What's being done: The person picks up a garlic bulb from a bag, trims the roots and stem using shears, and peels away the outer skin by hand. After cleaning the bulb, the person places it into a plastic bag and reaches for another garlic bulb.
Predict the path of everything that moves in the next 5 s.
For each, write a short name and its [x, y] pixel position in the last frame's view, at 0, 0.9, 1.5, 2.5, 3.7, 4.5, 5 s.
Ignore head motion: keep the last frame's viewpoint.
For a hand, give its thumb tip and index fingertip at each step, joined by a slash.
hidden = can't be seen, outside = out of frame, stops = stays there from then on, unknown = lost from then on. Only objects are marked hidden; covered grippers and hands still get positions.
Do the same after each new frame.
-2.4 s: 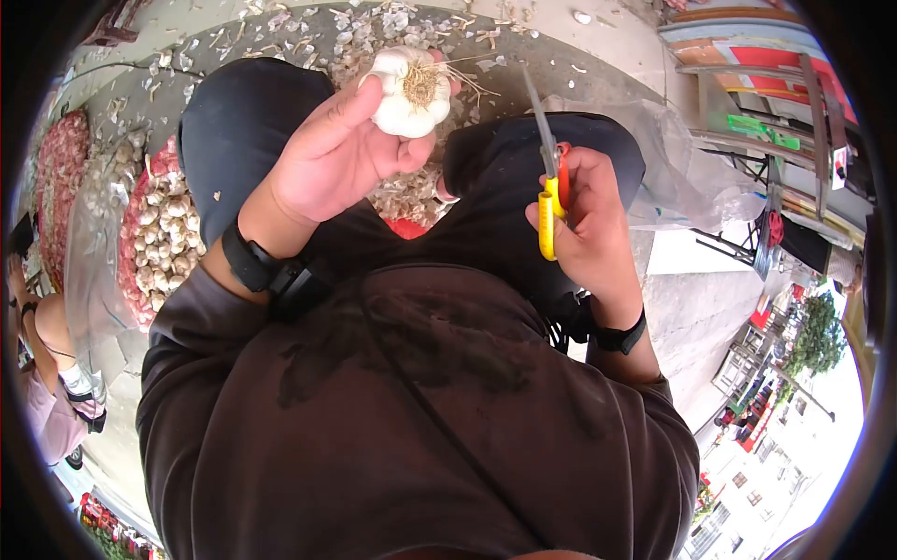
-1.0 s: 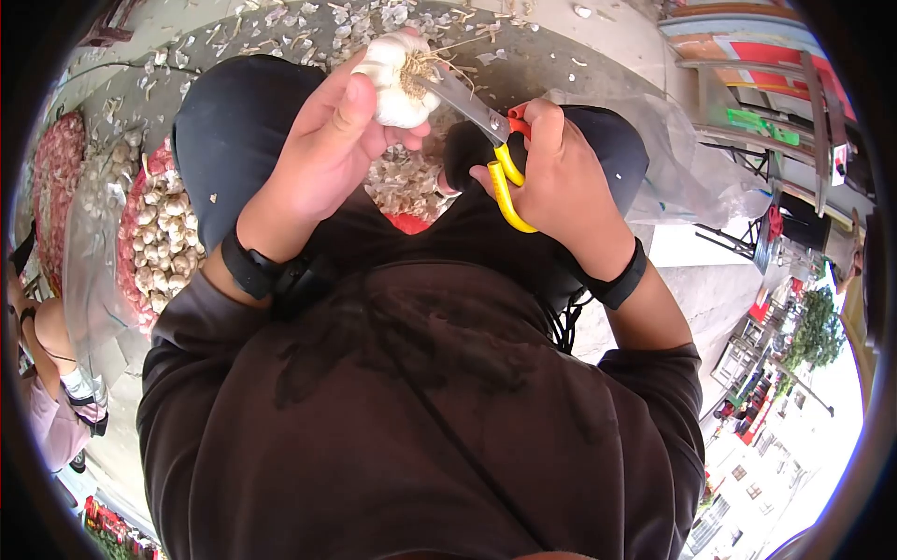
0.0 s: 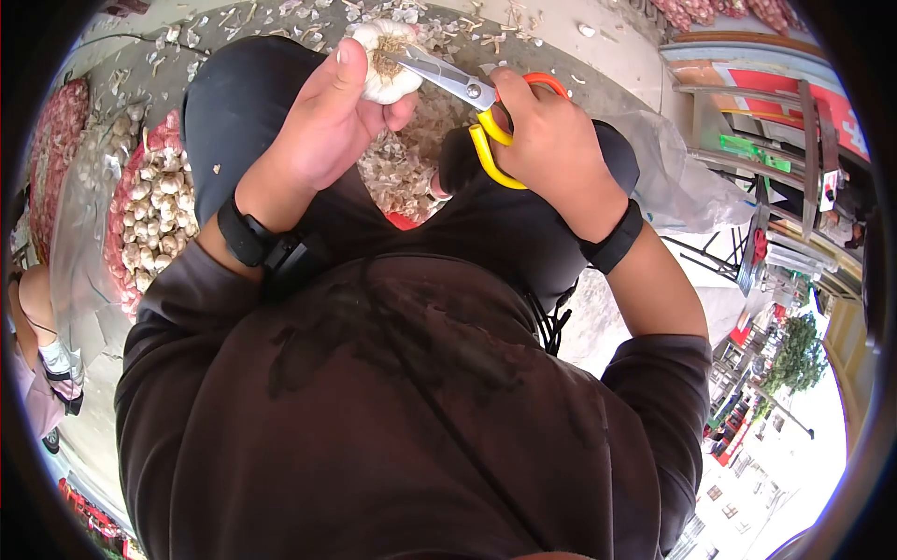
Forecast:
white garlic bulb with roots: [385, 62] [391, 82] [390, 97] [409, 96] [413, 84] [407, 75] [389, 80]
shears with yellow and orange handles: [488, 104] [504, 116] [491, 111] [505, 114] [493, 140] [486, 138] [599, 159]
left hand: [349, 43]/[417, 31] [436, 123]/[435, 76] [422, 147]/[441, 88] [389, 118]/[444, 93] [378, 82]/[432, 112] [411, 92]/[435, 71] [411, 106]/[420, 59]
right hand: [497, 117]/[501, 88] [499, 138]/[514, 92] [480, 156]/[493, 78] [472, 152]/[506, 75] [467, 161]/[501, 124] [464, 166]/[497, 115] [582, 185]/[607, 150]

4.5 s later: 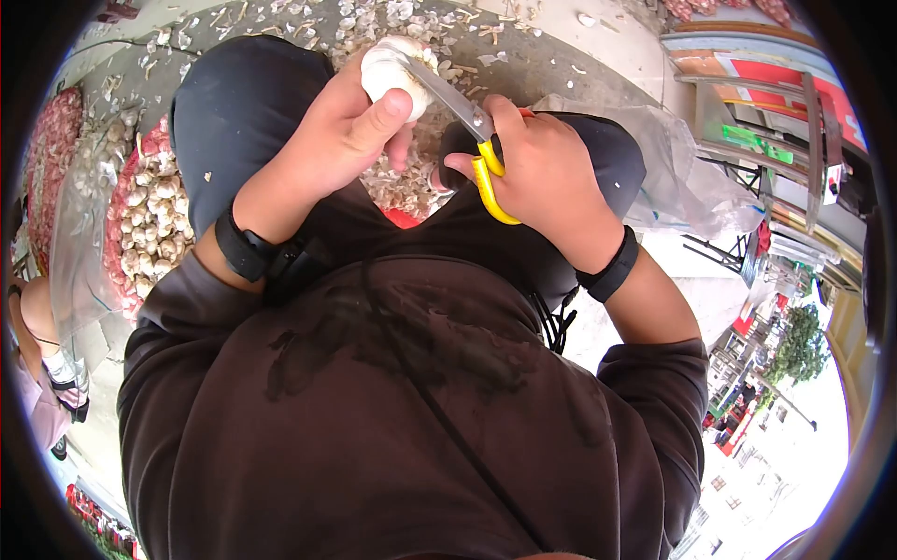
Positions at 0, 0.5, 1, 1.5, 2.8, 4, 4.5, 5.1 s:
white garlic bulb with roots: [397, 74] [380, 79] [489, 155] [750, 195] hidden hidden hidden hidden
shears with yellow and orange handles: [484, 137] [603, 157] [638, 236] [630, 224] [630, 224] [554, 211] [563, 202] [475, 197]
purple-streaked garlic bulb: hidden hidden hidden hidden hidden hidden [201, 214] [288, 19]
clear plastic bag: [683, 175] [683, 175] [683, 175] [683, 175] [700, 201] [679, 205] stops
left hand: [401, 94]/[428, 68] [404, 105]/[412, 56] [489, 186]/[499, 118] [595, 75]/[607, 40] [681, 101]/[685, 89] [237, 283]/[232, 281] [211, 215]/[189, 213] [182, 73]/outside
right hand: [462, 166]/[495, 112] [585, 183]/[611, 146] [585, 252]/[642, 174] [733, 214]/[752, 176] [767, 294]/[781, 274] [561, 253]/[580, 213] [567, 243]/[585, 206] [454, 309]/[500, 143]

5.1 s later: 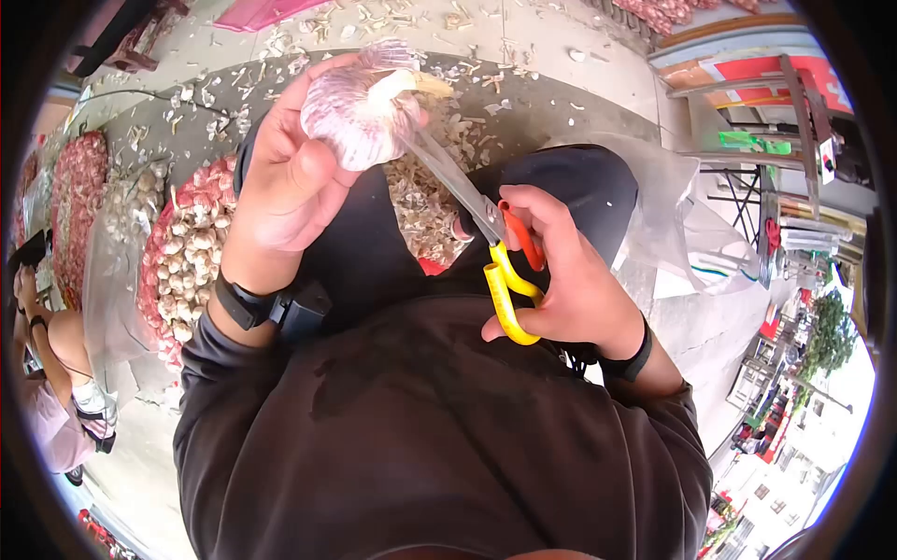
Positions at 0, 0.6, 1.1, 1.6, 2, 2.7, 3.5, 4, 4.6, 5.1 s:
shears with yellow and orange handles: [499, 238] [533, 207] [618, 209] [610, 205] stops
purple-streaked garlic bulb: [359, 112] [451, 140] [469, 177] [542, 173] [517, 153] [500, 159] [480, 146] [482, 150] [480, 139] [491, 164]
left hand: [308, 153]/[362, 59] [464, 190]/[463, 96] [476, 210]/[489, 152] [533, 161]/[541, 129] [496, 125]/[507, 147] [489, 114]/[510, 147] [467, 129]/[481, 143] [464, 116]/[480, 128] [452, 111]/[478, 119] [488, 123]/[505, 134]
right hand: [490, 328]/[514, 196] [521, 239]/[534, 186] [610, 242]/[629, 209] [522, 187]/[530, 143] [521, 145]/[499, 137] [525, 147]/[502, 133] [478, 142]/[485, 149] [496, 135]/[487, 141] [477, 132]/[484, 125] [518, 133]/[485, 139]

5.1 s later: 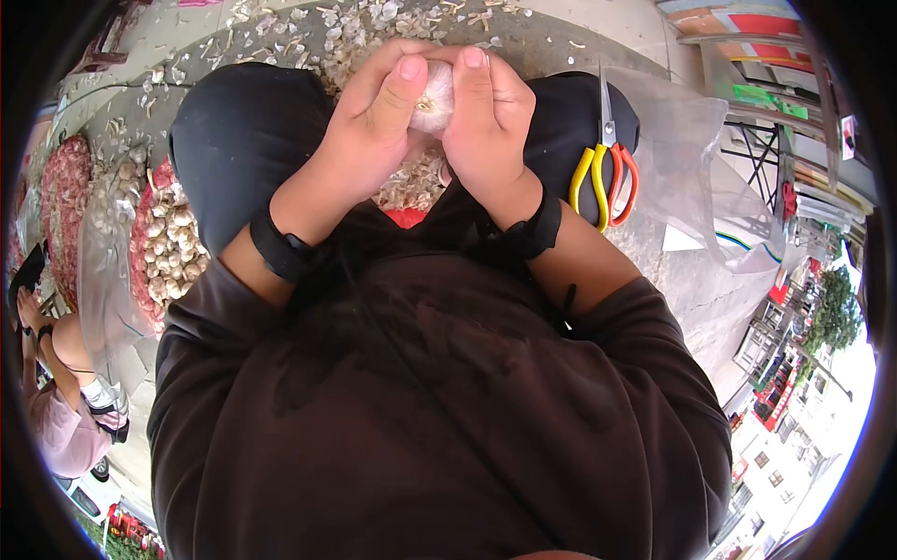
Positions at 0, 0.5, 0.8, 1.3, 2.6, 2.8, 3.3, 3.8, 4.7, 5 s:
purple-streaked garlic bulb: [432, 97] [424, 54] [420, 62] [409, 72] [393, 79] [413, 95] [435, 96] [385, 71] [354, 70] [388, 88]
left hand: [410, 44]/[453, 59] [424, 72]/[427, 28] [425, 78]/[420, 37] [443, 69]/[437, 53] [333, 40]/[396, 48] [374, 53]/[408, 58] [408, 52]/[444, 62] [336, 35]/[396, 28] [364, 38]/[382, 34] [361, 42]/[413, 60]
right hand: [463, 53]/[423, 67] [428, 72]/[427, 26] [436, 72]/[436, 16] [466, 56]/[425, 44] [387, 78]/[380, 42] [410, 59]/[392, 48] [459, 42]/[439, 40] [357, 121]/[400, 18] [375, 100]/[373, 69] [379, 96]/[388, 80]

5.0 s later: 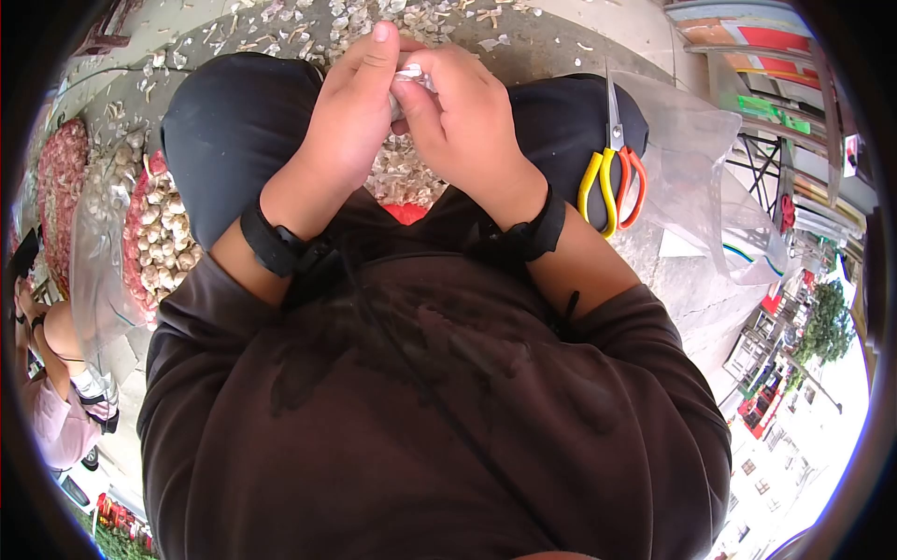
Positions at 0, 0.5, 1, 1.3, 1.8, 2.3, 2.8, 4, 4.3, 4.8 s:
purple-streaked garlic bulb: [404, 78] [380, 63] [408, 79] [410, 65] [427, 88] [420, 94] [419, 107] hidden hidden hidden
left hand: [378, 28]/[429, 52] [403, 45]/[405, 36] [394, 76]/[413, 28] [431, 70]/[420, 21] [456, 92]/[450, 48] [405, 46]/[445, 69] [418, 56]/[439, 116] [440, 115]/[445, 102] [121, 103]/[127, 85] [235, 252]/[227, 239]
right hand: [394, 86]/[405, 70] [404, 99]/[396, 43] [456, 86]/[443, 36] [459, 121]/[443, 68] [449, 135]/[465, 112] [446, 127]/[450, 80] [422, 145]/[433, 107] [751, 193]/[751, 171] [679, 228]/[707, 174] [782, 195]/[819, 211]

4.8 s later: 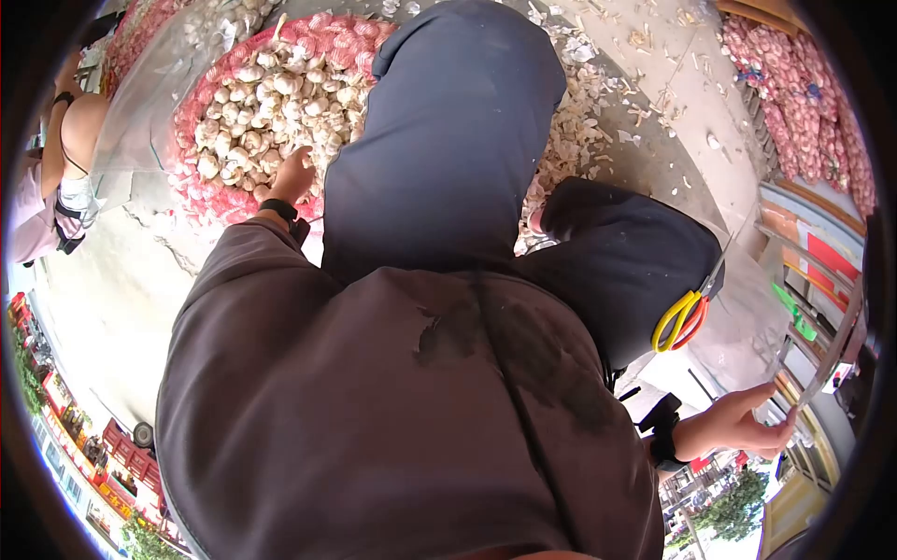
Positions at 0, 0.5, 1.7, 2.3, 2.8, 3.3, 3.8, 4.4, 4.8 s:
shears with yellow and orange handles: [698, 295] [695, 310] [668, 288] [731, 287] [712, 300] [702, 313] [710, 322] stops
small white garlic bulb: hidden hidden [703, 237] [683, 204] [682, 235] [675, 169] [735, 260] [717, 225] [690, 212]
left hand: [311, 166]/[310, 149] [351, 151]/[335, 132] [732, 201]/[709, 203] [692, 221]/[700, 181] [715, 221]/[723, 213] [695, 141]/[699, 145] [738, 283]/[751, 237] [735, 208]/[736, 197] [690, 179]/[697, 180]
right hand: [780, 389]/[795, 407] [671, 338]/[696, 323] [619, 336]/[707, 275] [715, 279]/[735, 267] [693, 328]/[725, 309] [680, 339]/[706, 327] [748, 268]/[730, 228] [729, 238]/[726, 208] [683, 210]/[730, 206]

